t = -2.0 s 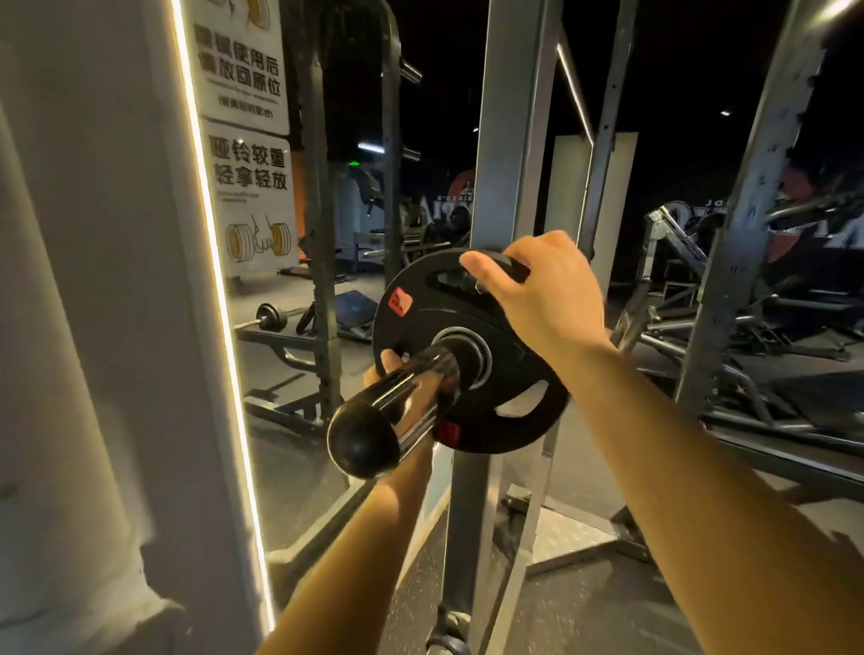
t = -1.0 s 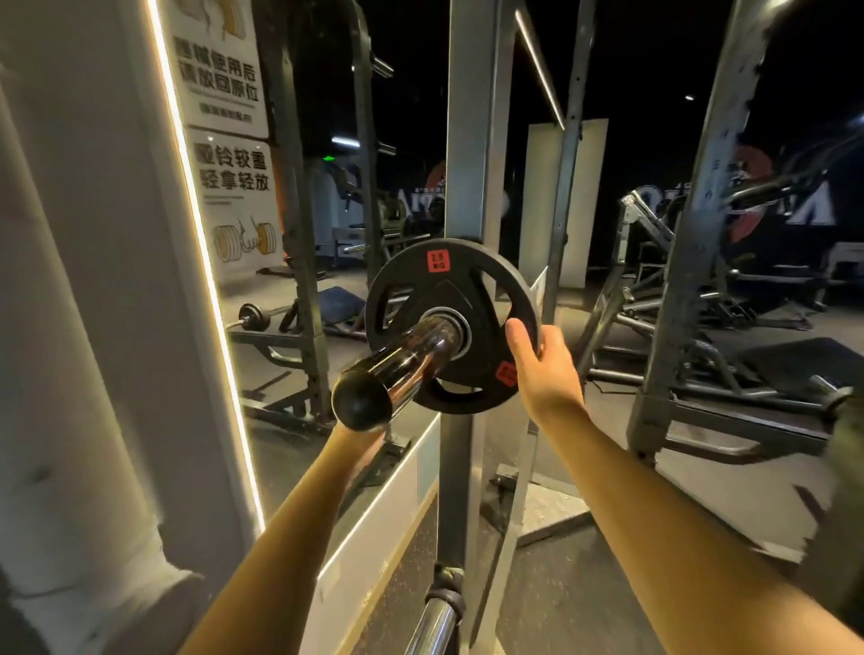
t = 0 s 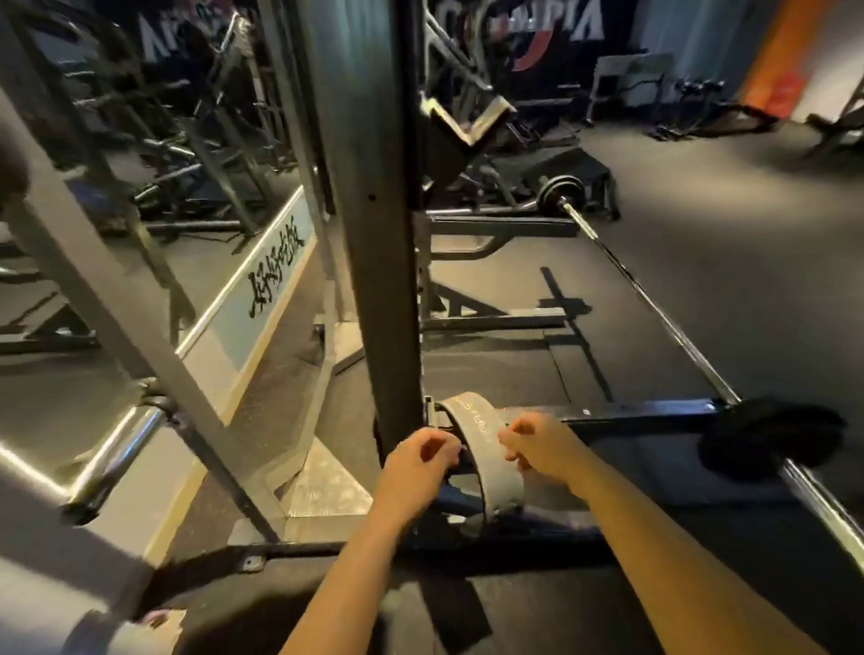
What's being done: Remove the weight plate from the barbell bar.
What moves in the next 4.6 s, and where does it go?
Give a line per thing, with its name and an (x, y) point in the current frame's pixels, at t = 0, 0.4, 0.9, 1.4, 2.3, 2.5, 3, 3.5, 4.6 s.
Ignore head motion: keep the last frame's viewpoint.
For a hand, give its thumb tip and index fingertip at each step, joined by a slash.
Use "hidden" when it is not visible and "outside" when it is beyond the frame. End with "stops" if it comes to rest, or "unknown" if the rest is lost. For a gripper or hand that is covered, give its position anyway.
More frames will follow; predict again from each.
small black 2.5 kg weight plate: (779, 447) (779, 447) (779, 447) (779, 447) (779, 447) (783, 455) (785, 458) (786, 463) (812, 499)
left hand: (455, 444)/(460, 447) (707, 491)/(713, 491) (767, 437)/(753, 443) (789, 410)/(744, 441) (779, 431)/(730, 442) (785, 436)/(733, 442) (785, 434)/(754, 441) (811, 451)/(761, 436) (817, 502)/(790, 484)
right hand: (500, 436)/(504, 450) (770, 510)/(769, 520) (863, 464)/outside (862, 426)/(857, 453) (840, 434)/(836, 448) (840, 434)/(836, 447) (854, 460)/(837, 439) (845, 461)/(839, 449) outside/(859, 485)

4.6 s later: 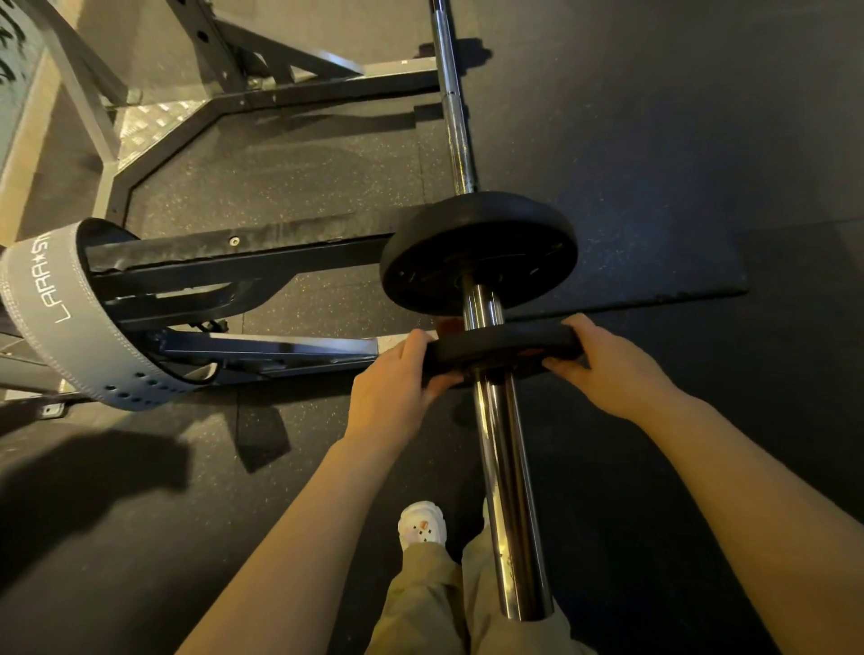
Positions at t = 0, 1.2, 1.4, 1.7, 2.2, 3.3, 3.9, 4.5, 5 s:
small black 2.5 kg weight plate: (499, 348) (496, 354) (505, 358) (476, 370) (505, 382) (511, 448) (510, 496) (507, 518) (511, 559)
left hand: (451, 369)/(433, 343) (438, 380)/(427, 351) (446, 369)/(437, 343) (429, 401)/(418, 370) (445, 391)/(438, 363) (446, 475)/(445, 439) (450, 534)/(440, 509) (457, 561)/(449, 516) (460, 605)/(458, 579)
right hand: (545, 361)/(549, 333) (513, 369)/(523, 337) (524, 378)/(540, 348) (495, 371)/(510, 337) (527, 403)/(544, 373) (534, 479)/(552, 441) (551, 526)/(562, 492) (562, 570)/(572, 530) (569, 626)/(584, 584)

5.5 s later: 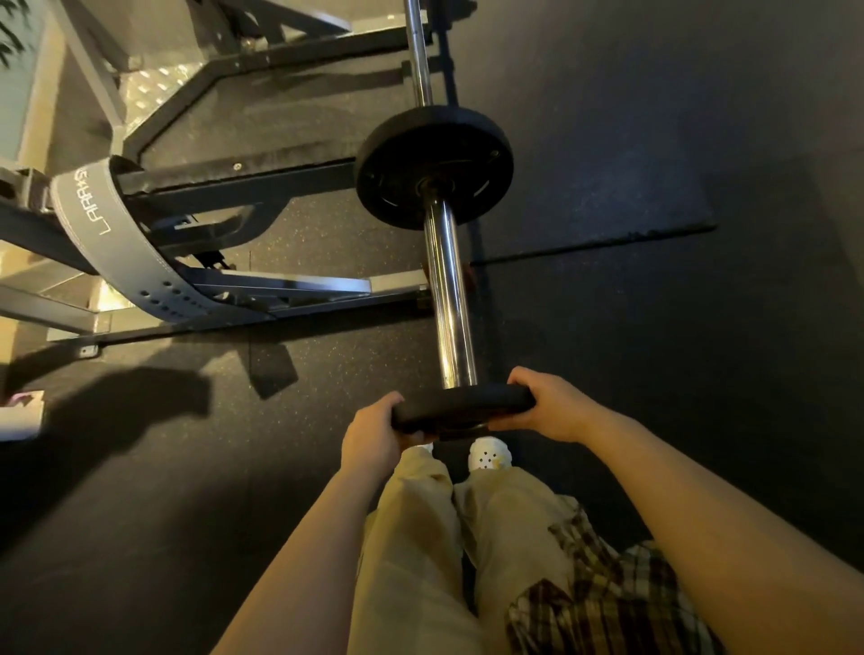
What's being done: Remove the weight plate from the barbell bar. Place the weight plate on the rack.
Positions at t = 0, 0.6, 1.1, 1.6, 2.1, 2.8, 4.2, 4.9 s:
small black 2.5 kg weight plate: (463, 408) (343, 422) outside hidden hidden hidden hidden hidden
left hand: (423, 432)/(418, 413) (298, 422)/(286, 409) outside unknown
right hand: (493, 425)/(497, 401) (336, 363)/(362, 358) outside unknown

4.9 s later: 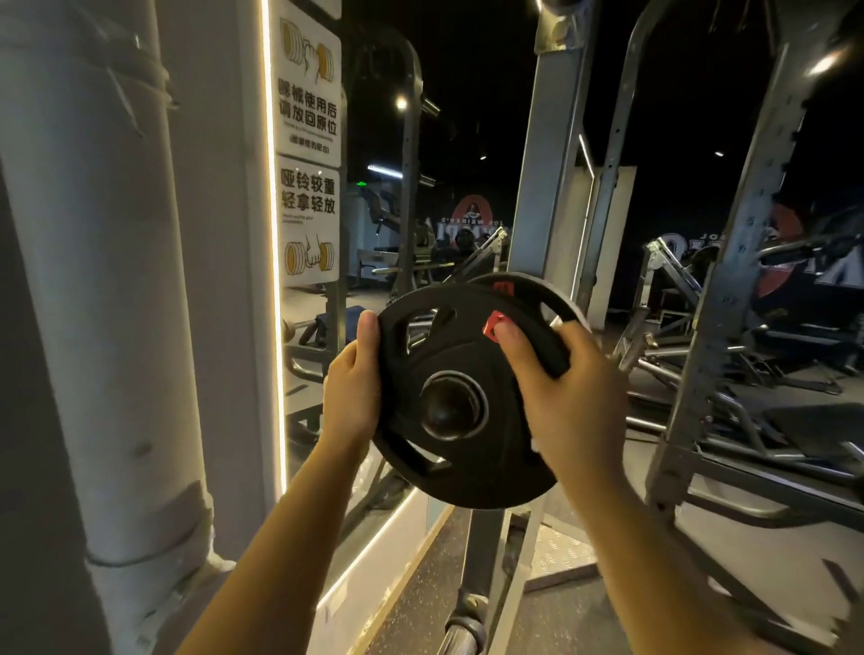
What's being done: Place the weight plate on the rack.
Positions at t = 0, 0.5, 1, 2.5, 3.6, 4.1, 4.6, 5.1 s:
small black 2.5 kg weight plate: (466, 397) (467, 398) (460, 398) (477, 385) hidden (487, 375) (506, 360) (498, 360)
left hand: (371, 315)/(405, 350) (421, 285)/(427, 316) (352, 362)/(369, 367) (441, 341)/(418, 327) unknown
right hand: (504, 328)/(525, 349) (534, 394)/(534, 390) (451, 304)/(488, 284) (536, 353)/(555, 339) unknown

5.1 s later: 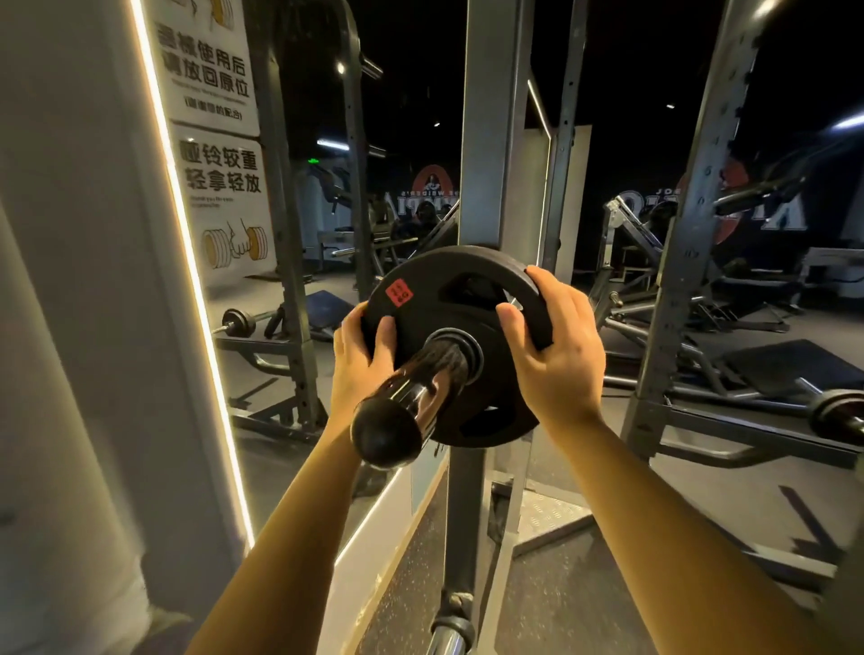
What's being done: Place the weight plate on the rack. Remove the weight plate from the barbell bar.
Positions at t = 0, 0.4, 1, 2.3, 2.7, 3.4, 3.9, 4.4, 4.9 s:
left hand: (397, 317)/(380, 304) (447, 511)/(455, 522) outside outside outside outside outside outside outside
right hand: (508, 302)/(533, 268) (525, 373)/(566, 335) outside unknown

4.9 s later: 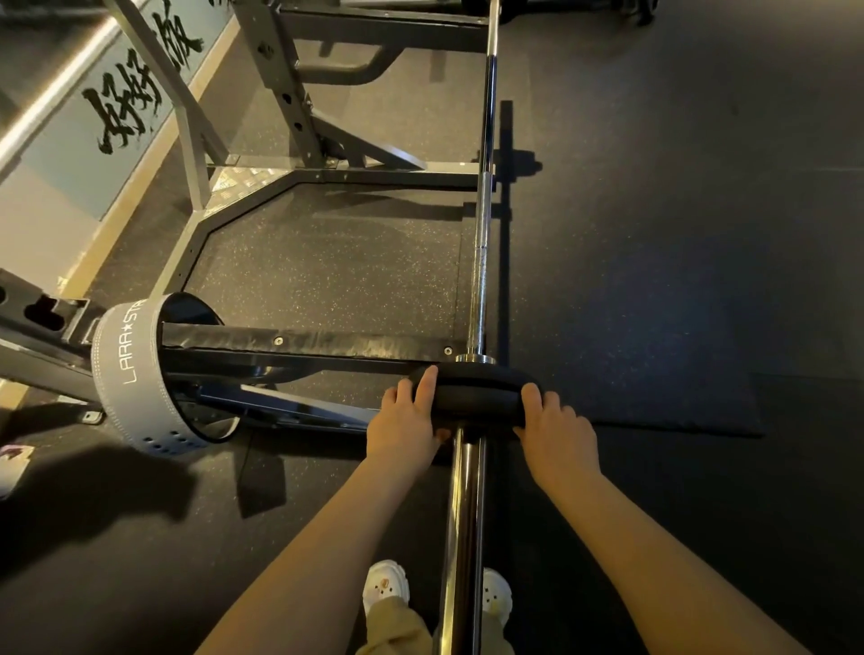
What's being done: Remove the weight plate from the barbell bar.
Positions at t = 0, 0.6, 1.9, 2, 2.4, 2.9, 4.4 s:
larger thick black weight plate: (475, 405) (473, 399) (464, 405) (467, 402) (495, 412) (481, 423) (467, 427)
left hand: (447, 421)/(429, 356) (443, 412)/(427, 358) (421, 423)/(408, 394) (425, 423)/(410, 392) (460, 418)/(446, 377) (439, 444)/(420, 407) (436, 452)/(427, 417)
right hand: (511, 419)/(524, 378) (510, 417)/(524, 380) (491, 383)/(495, 396) (504, 385)/(503, 399) (556, 410)/(536, 419) (545, 416)/(528, 424) (511, 413)/(500, 429)

